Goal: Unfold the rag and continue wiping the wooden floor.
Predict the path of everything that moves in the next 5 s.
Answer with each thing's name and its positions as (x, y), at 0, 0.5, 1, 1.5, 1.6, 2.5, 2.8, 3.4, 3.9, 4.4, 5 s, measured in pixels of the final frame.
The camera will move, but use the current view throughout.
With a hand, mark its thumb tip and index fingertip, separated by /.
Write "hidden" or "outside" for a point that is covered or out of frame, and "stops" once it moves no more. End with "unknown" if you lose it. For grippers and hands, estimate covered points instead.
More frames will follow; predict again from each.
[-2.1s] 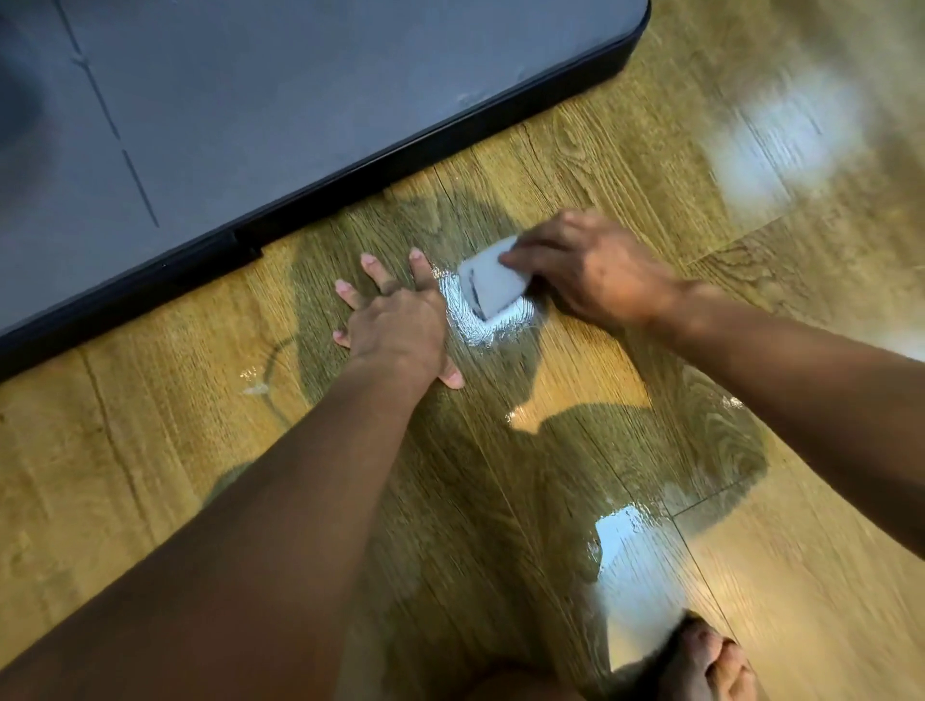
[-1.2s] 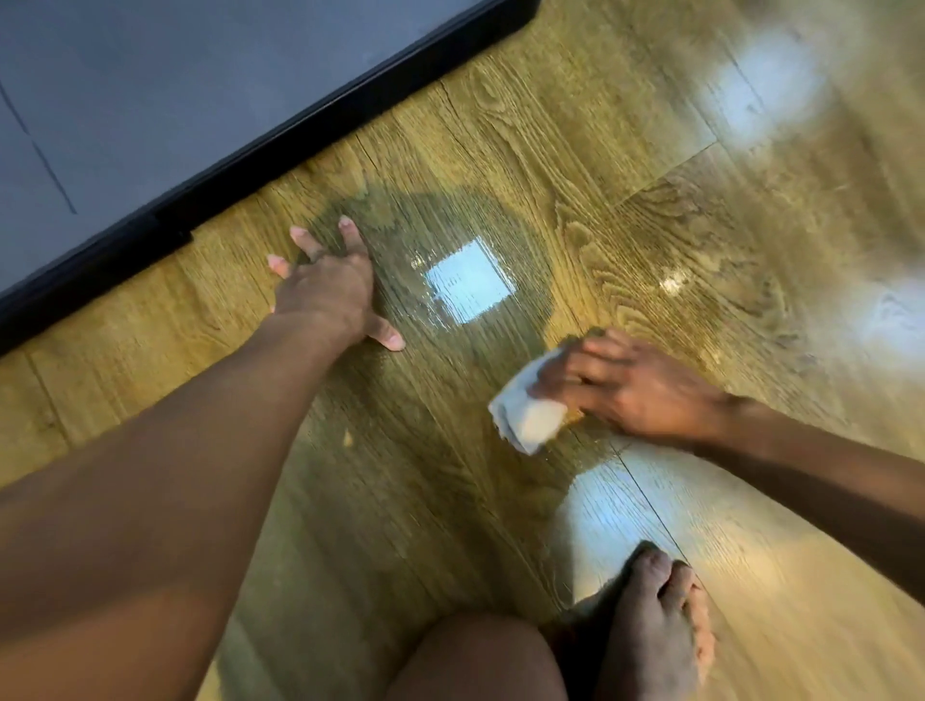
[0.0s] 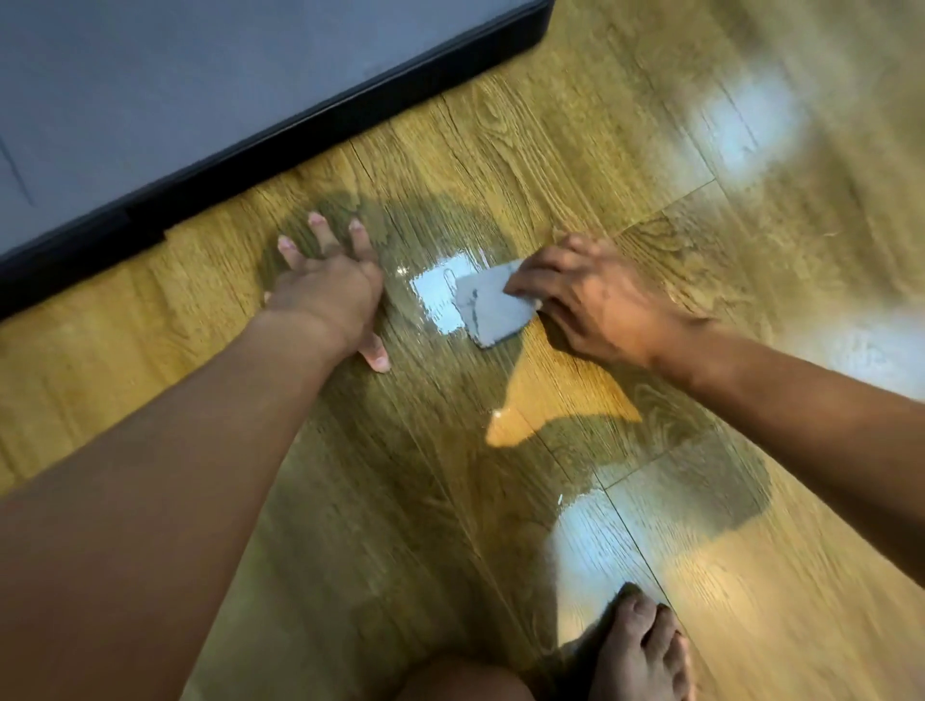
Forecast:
small white rag: (494, 302) (465, 222) (476, 206) (516, 256) (513, 233) (562, 307) (561, 296) (505, 168) (541, 209) (610, 328) (628, 331)
right hand: (539, 300)/(509, 278) (502, 222)/(480, 194) (516, 178)/(490, 163) (565, 261)/(534, 230) (562, 245)/(534, 218) (606, 319)/(585, 285) (597, 313)/(581, 278) (542, 158)/(519, 127) (580, 207)/(560, 174) (650, 334)/(628, 301) (667, 325)/(642, 289)

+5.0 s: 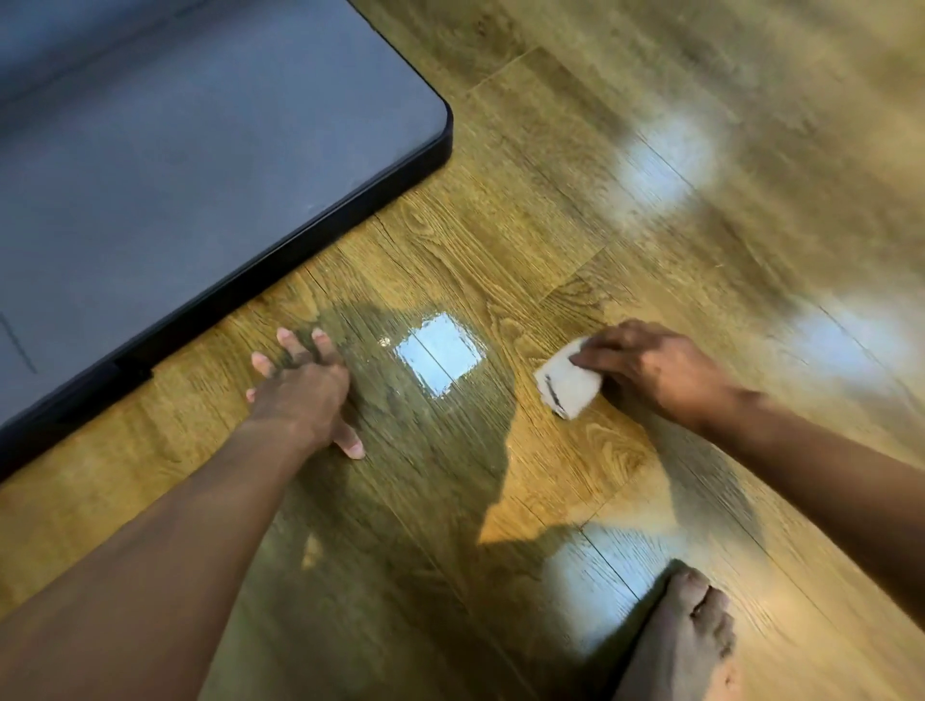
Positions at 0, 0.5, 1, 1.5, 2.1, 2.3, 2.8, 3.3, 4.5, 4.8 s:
small white rag: (569, 379) (498, 282) (503, 266) (536, 288) (629, 406) (646, 424) (610, 335) (530, 325) (457, 270) (445, 241)
left hand: (362, 453)/(313, 326) (430, 394)/(374, 277) (437, 388)/(369, 277) (431, 390)/(369, 276) (431, 393)/(374, 275) (428, 392)/(374, 274) (429, 392)/(375, 274) (431, 393)/(373, 276) (428, 389)/(370, 277) (419, 403)/(353, 305)
right hand: (601, 368)/(572, 342) (533, 272)/(505, 252) (524, 243)/(502, 226) (577, 291)/(554, 272) (670, 430)/(650, 390) (669, 421)/(639, 402) (622, 353)/(617, 310) (553, 338)/(531, 303) (481, 267)/(460, 262) (472, 245)/(450, 236)

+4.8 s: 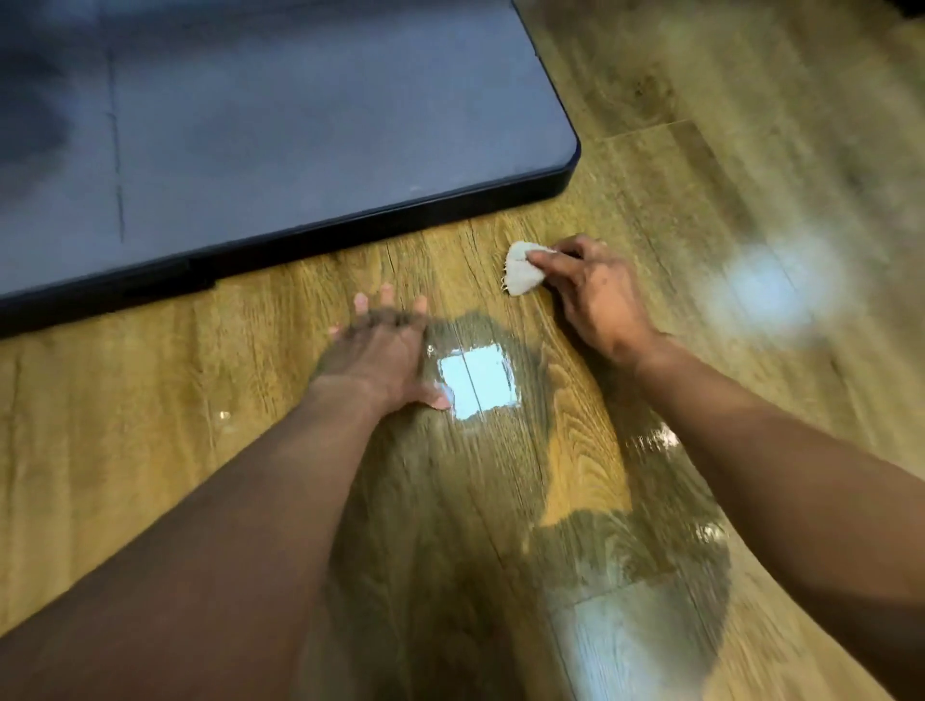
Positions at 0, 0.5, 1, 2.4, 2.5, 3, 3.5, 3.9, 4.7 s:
small white rag: (526, 267) (518, 386) (494, 478) (363, 318) (366, 262) (332, 315) (323, 517) (321, 534) (231, 466)
left hand: (437, 412)/(414, 294) (377, 507)/(344, 373) (379, 504)/(344, 371) (377, 504)/(327, 374) (379, 505)/(323, 375) (360, 520)/(302, 393) (250, 548)/(231, 400) (207, 575)/(194, 431) (197, 598)/(155, 438)
right hand: (551, 281)/(532, 265) (549, 396)/(525, 366) (532, 513)/(497, 482) (390, 304)/(375, 282) (390, 255)/(377, 233) (359, 336)/(337, 311) (369, 529)/(335, 511) (368, 543)/(336, 521) (278, 469)/(248, 448)

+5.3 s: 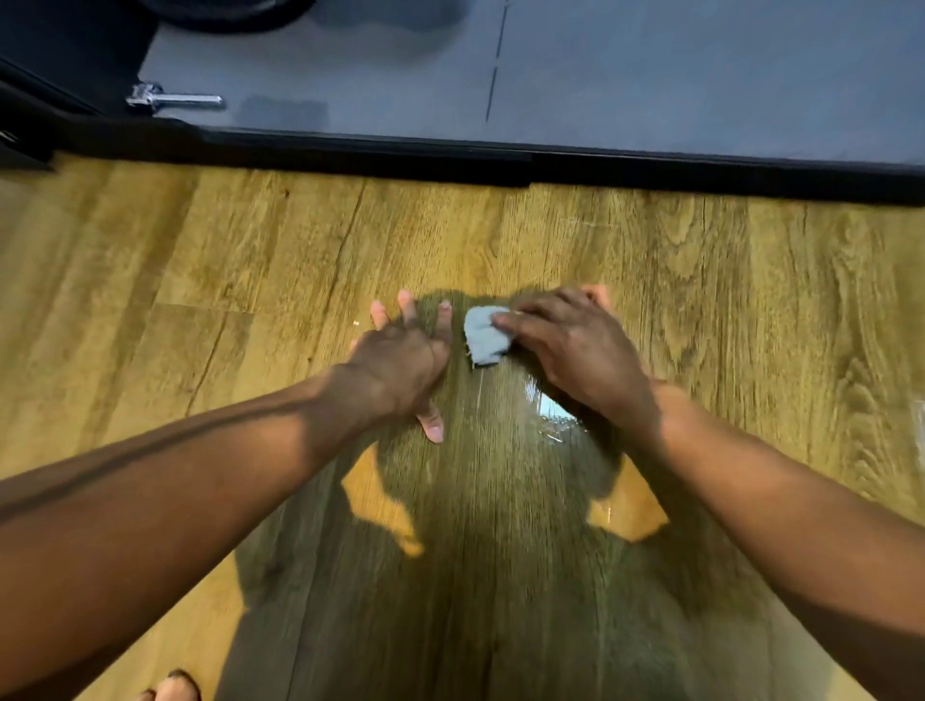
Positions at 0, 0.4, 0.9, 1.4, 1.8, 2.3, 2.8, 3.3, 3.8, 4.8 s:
small white rag: (488, 334) (466, 255) (455, 265) (429, 312) (402, 375) (342, 371) (317, 362) (337, 252) (324, 232) (229, 431)
left hand: (440, 437)/(443, 298) (444, 434)/(444, 292) (434, 430)/(436, 308) (311, 428)/(336, 294) (293, 435)/(310, 296) (280, 436)/(287, 296) (289, 432)/(291, 293) (290, 431)/(291, 294) (289, 430)/(272, 296) (187, 432)/(204, 298)
right hand: (521, 345)/(504, 318) (494, 262)/(481, 242) (486, 260)/(469, 234) (456, 329)/(446, 300) (429, 393)/(422, 361) (364, 415)/(348, 388) (349, 377)/(329, 351) (360, 246)/(357, 227) (339, 237)/(336, 214) (264, 456)/(235, 427)

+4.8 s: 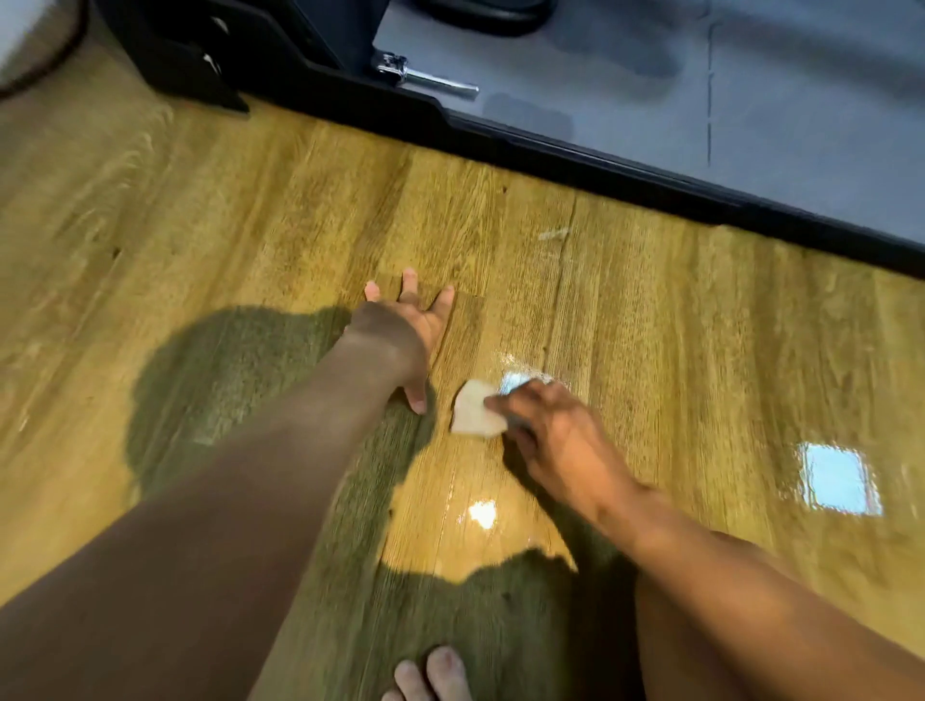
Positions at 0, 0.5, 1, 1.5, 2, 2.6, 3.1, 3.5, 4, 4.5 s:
small white rag: (478, 409) (440, 404) (461, 311) (479, 211) (447, 196) (376, 385) (356, 517) (368, 265) (358, 195) (329, 197)
left hand: (423, 407)/(449, 276) (380, 387)/(390, 252) (383, 383)/(389, 256) (383, 383)/(390, 257) (382, 384)/(368, 255) (348, 374)/(340, 259) (304, 376)/(340, 261) (304, 380)/(295, 251) (307, 375)/(297, 246) (308, 369)/(295, 246)
right hand: (515, 437)/(491, 406) (486, 427)/(458, 396) (496, 322)/(479, 296) (514, 213)/(502, 188) (476, 211)/(463, 184) (411, 414)/(388, 385) (398, 488)/(367, 484) (397, 283)/(376, 263) (391, 213)/(372, 193) (365, 216)/(342, 198)

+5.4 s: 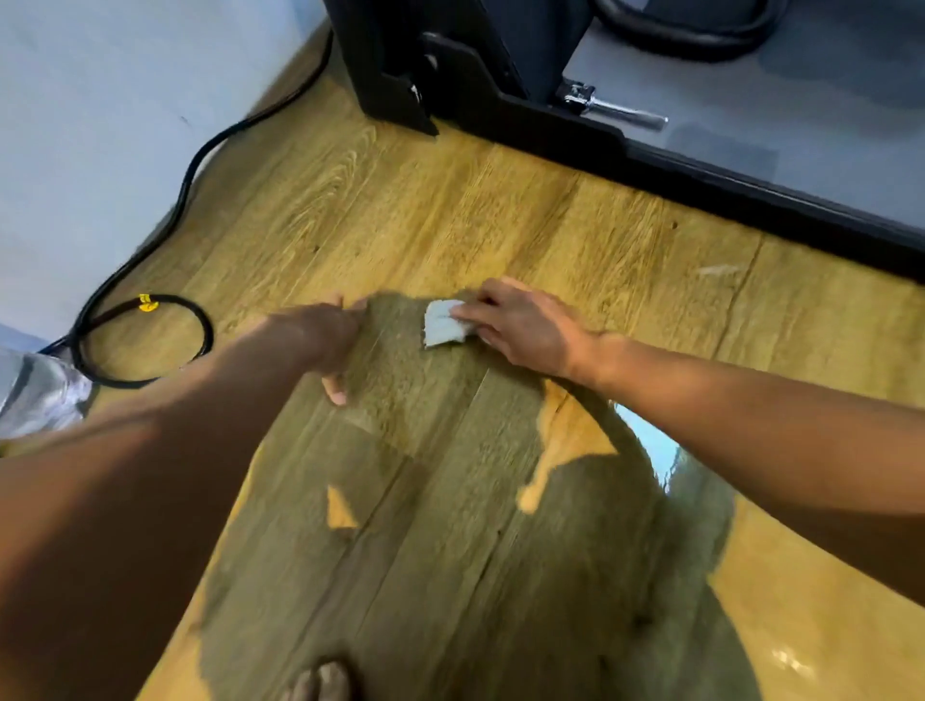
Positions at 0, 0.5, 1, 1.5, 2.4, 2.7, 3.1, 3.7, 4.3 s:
small white rag: (447, 322) (405, 404) (409, 373) (414, 269) (449, 148) (394, 172) (344, 264) (286, 325) (307, 224)
left hand: (344, 402)/(366, 287) (335, 405)/(360, 298) (334, 396)/(360, 297) (323, 367)/(353, 256) (323, 361)/(349, 250) (323, 365)/(351, 254) (283, 377)/(280, 283) (231, 399)/(263, 295) (233, 383)/(261, 284)
right hand: (482, 327)/(462, 309) (442, 395)/(424, 372) (439, 385)/(425, 360) (444, 276)/(432, 252) (479, 165)/(474, 145) (428, 174)/(421, 162) (375, 253)/(363, 240) (308, 352)/(291, 340) (323, 241)/(318, 223)

